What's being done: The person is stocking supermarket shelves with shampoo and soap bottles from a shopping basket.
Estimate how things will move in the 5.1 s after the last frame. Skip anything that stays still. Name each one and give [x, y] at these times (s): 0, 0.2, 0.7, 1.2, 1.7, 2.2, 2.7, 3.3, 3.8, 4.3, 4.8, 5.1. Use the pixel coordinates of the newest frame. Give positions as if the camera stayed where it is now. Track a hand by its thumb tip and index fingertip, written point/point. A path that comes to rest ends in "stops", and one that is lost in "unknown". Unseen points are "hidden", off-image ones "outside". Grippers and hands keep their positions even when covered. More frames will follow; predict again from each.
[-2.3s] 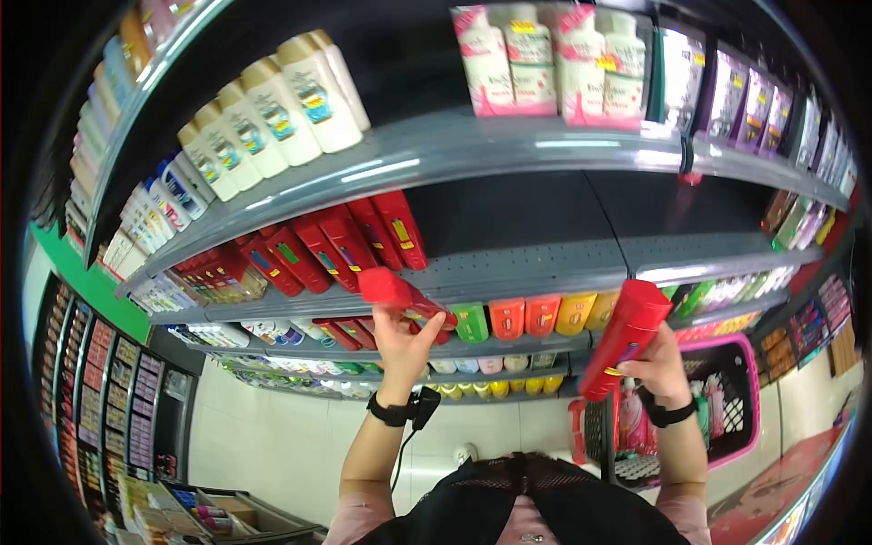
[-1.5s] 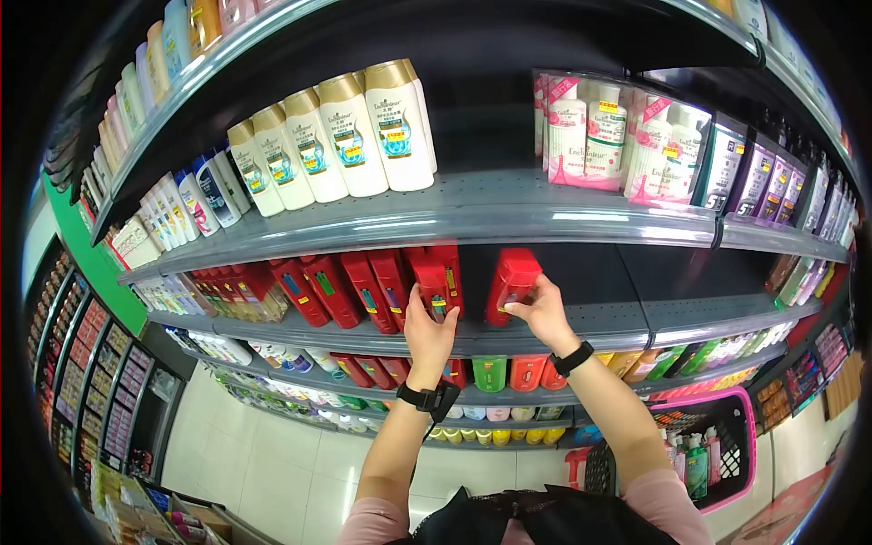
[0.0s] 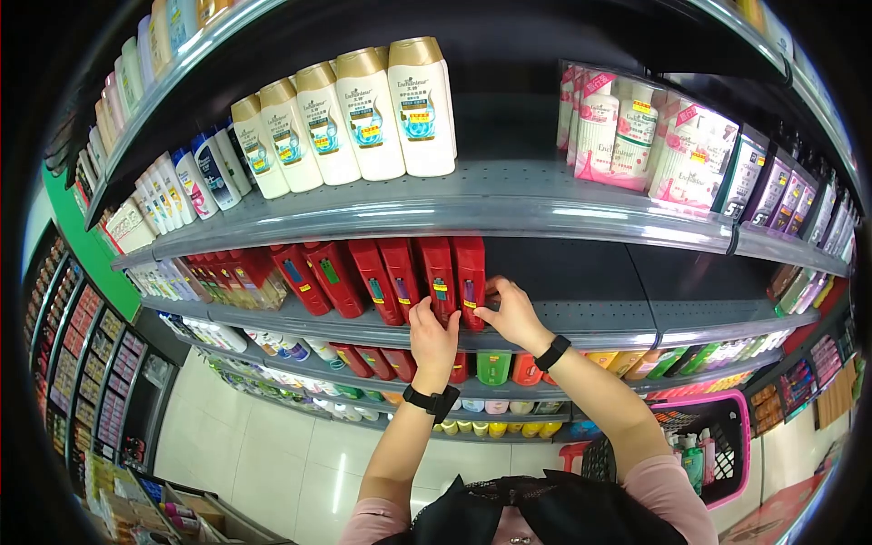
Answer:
red shampoo bottle with yellow stripe: hidden hidden hidden hidden hidden hidden hidden [628, 458] [631, 453] [680, 446] [628, 437] [577, 438]
red shampoo bottle with yellow stripe: hidden hidden hidden hidden hidden hidden hidden hidden hidden hidden [649, 454] [612, 462]
left hand: [454, 313]/[426, 297] [455, 317]/[429, 300] [450, 315]/[429, 303] [452, 313]/[434, 308] [450, 314]/[432, 308] [442, 323]/[431, 315] [447, 326]/[432, 309] [587, 448]/[594, 431] [625, 457]/[628, 443] [657, 458]/[658, 443] [622, 446]/[621, 427] [569, 441]/[567, 422]
right hand: [481, 309]/[486, 286] [476, 308]/[481, 289] [471, 308]/[480, 288] [469, 309]/[483, 288] [469, 307]/[481, 285] [472, 311]/[482, 298] [478, 315]/[489, 300] [659, 472]/[666, 469] [618, 475]/[621, 476] [674, 478]/[656, 460] [640, 448]/[640, 443] [609, 464]/[618, 459]

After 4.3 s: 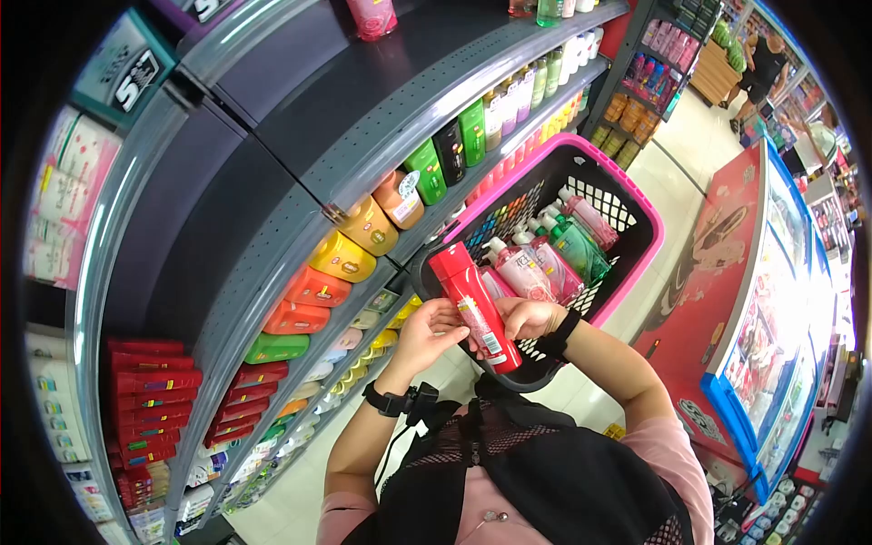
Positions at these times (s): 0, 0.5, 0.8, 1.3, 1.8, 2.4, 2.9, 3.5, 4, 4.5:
red shampoo bottle with yellow stripe: [474, 307] [383, 359] [337, 399] [259, 449] [225, 472] [209, 483] [209, 473] [209, 463] [165, 400] [164, 337]
red shampoo bottle with yellow stripe: hidden [463, 320] [472, 311] [474, 302] [210, 346] [158, 331] [157, 334] [155, 336] [123, 375] hidden
left hand: [466, 330]/[458, 304] [395, 363]/[380, 339] [338, 402]/[325, 381] [280, 451]/[255, 434] [249, 472]/[219, 455] [228, 485]/[201, 470] [227, 477]/[204, 460] [228, 469]/[204, 453] [191, 409]/[156, 393] [224, 438]/[208, 429]
right hand: [510, 339]/[467, 332] [440, 326]/[443, 315] [471, 316]/[479, 301] [474, 315]/[475, 288] [225, 362]/[210, 314] [159, 340]/[151, 303] [159, 343]/[153, 311] [157, 342]/[149, 313] [189, 419]/[167, 393] [167, 356]/[158, 326]

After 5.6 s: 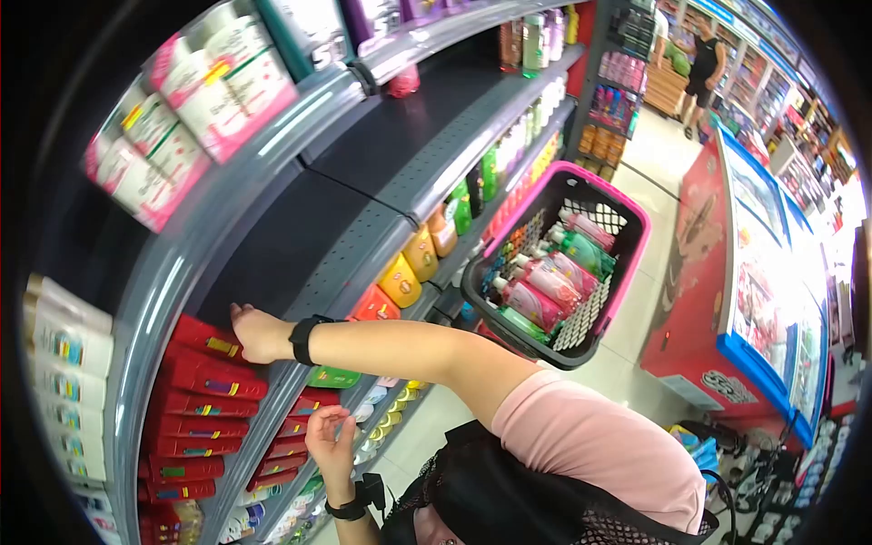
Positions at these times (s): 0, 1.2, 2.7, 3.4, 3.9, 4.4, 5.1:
pink rose-label pump bottle: [549, 282] [549, 282] [549, 282] [555, 290] [551, 289] [570, 278] [578, 276]
left hand: [350, 419]/[338, 408] [517, 347]/[518, 317] [508, 337]/[507, 313] [510, 329]/[506, 318] [512, 327]/[506, 320] [544, 317]/[525, 297] [596, 293]/[559, 273]
right hand: [251, 345]/[239, 303] [605, 299]/[608, 287] [606, 287]/[606, 273] [533, 288]/[532, 260] [529, 284]/[531, 265] [554, 279]/[549, 255] [591, 295]/[582, 236]

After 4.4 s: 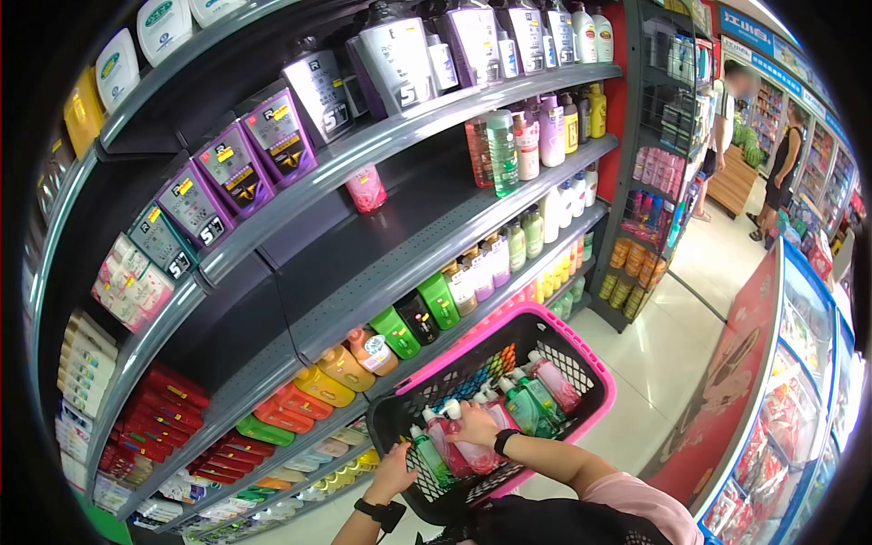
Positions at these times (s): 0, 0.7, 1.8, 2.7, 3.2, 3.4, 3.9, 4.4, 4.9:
pink rose-label pump bottle: [471, 443] [411, 464] [452, 475] [453, 451] [444, 447] [445, 439] [440, 358] [410, 262] [394, 210]
pink pump bottle with blue sticker: [501, 417] [501, 417] [501, 417] [500, 433] [498, 433] [500, 429] [499, 260] [425, 186] [420, 178]
left hand: [416, 472]/[408, 447] [437, 484]/[409, 450] [473, 483]/[420, 478] [474, 462]/[424, 454] [463, 461]/[413, 446] [470, 451]/[419, 437] [460, 378]/[405, 364] [405, 267]/[390, 258] [389, 210]/[381, 204]
right hand: [449, 440]/[465, 411] [407, 488]/[419, 433] [515, 419]/[529, 388] [477, 423]/[483, 410] [480, 432]/[486, 413] [480, 432]/[486, 403] [493, 251]/[479, 226] [420, 162]/[420, 151] [412, 167]/[397, 151]

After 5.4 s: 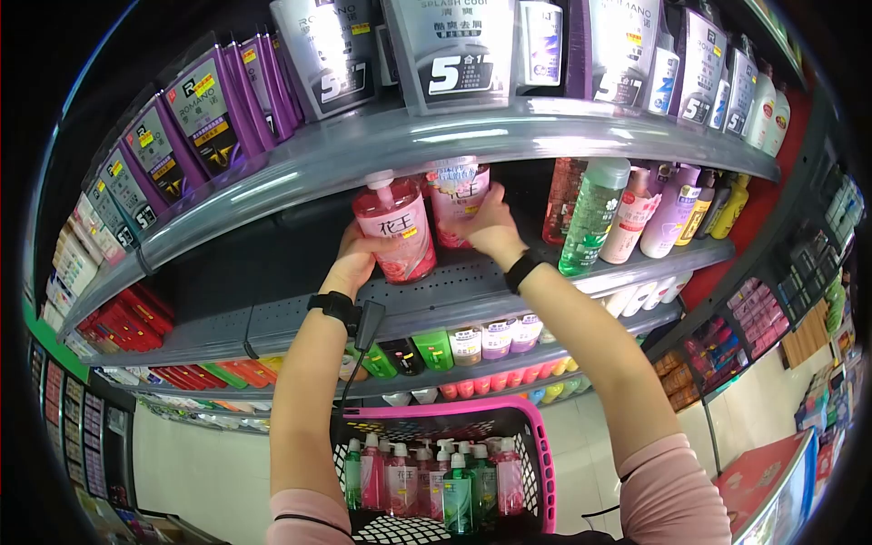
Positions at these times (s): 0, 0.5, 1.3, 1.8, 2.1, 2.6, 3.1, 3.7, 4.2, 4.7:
pink rose-label pump bottle: [395, 229] [401, 224] [404, 184] [404, 180] [406, 186] [406, 182] [411, 201] stops
pink pump bottle with blue sticker: [459, 202] [459, 183] [448, 172] [448, 163] [447, 176] stops
left hand: [397, 242]/[391, 207] [412, 266]/[385, 222] [414, 213]/[385, 196] [416, 207]/[389, 193] [408, 217]/[379, 199] [420, 220]/[393, 189] [429, 231]/[391, 197] [388, 544]/[389, 500] [390, 486]/[370, 476] [386, 481]/[363, 475]
right hand: [444, 224]/[492, 184] [445, 186]/[485, 169] [435, 177]/[479, 152] [437, 177]/[481, 151] [438, 184]/[468, 159] [445, 253]/[461, 218] [447, 259]/[460, 227] [487, 428]/[482, 396] [445, 496]/[472, 487] [450, 496]/[474, 481]

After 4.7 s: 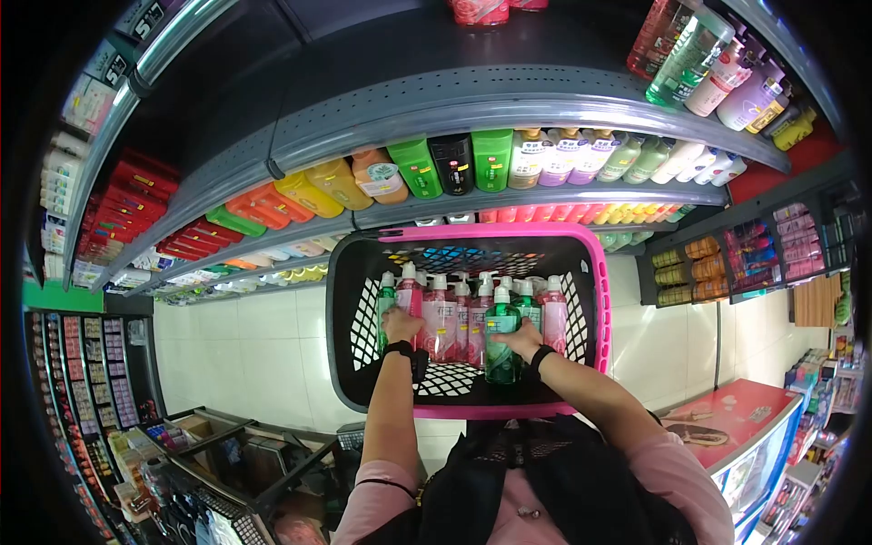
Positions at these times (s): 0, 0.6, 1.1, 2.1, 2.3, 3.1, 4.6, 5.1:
deep pink pump bottle: [409, 301] [412, 310] [421, 310] [420, 305] [417, 307] [398, 328] [529, 17] [527, 14]
green pump bottle: [501, 338] [501, 332] [501, 332] [488, 327] [490, 327] [475, 337] outside [599, 7]
left hand: [422, 321]/[396, 315] [420, 317]/[401, 310] [425, 321]/[401, 305] [435, 322]/[401, 303] [430, 328]/[396, 305] [422, 360]/[389, 311] [576, 33]/[502, 2] [566, 39]/outside
right hand: [494, 338]/[517, 322] [500, 329]/[515, 324] [512, 325]/[525, 324] [470, 326]/[521, 311] [472, 326]/[518, 313] [456, 346]/[491, 320] outside [573, 28]/[631, 13]

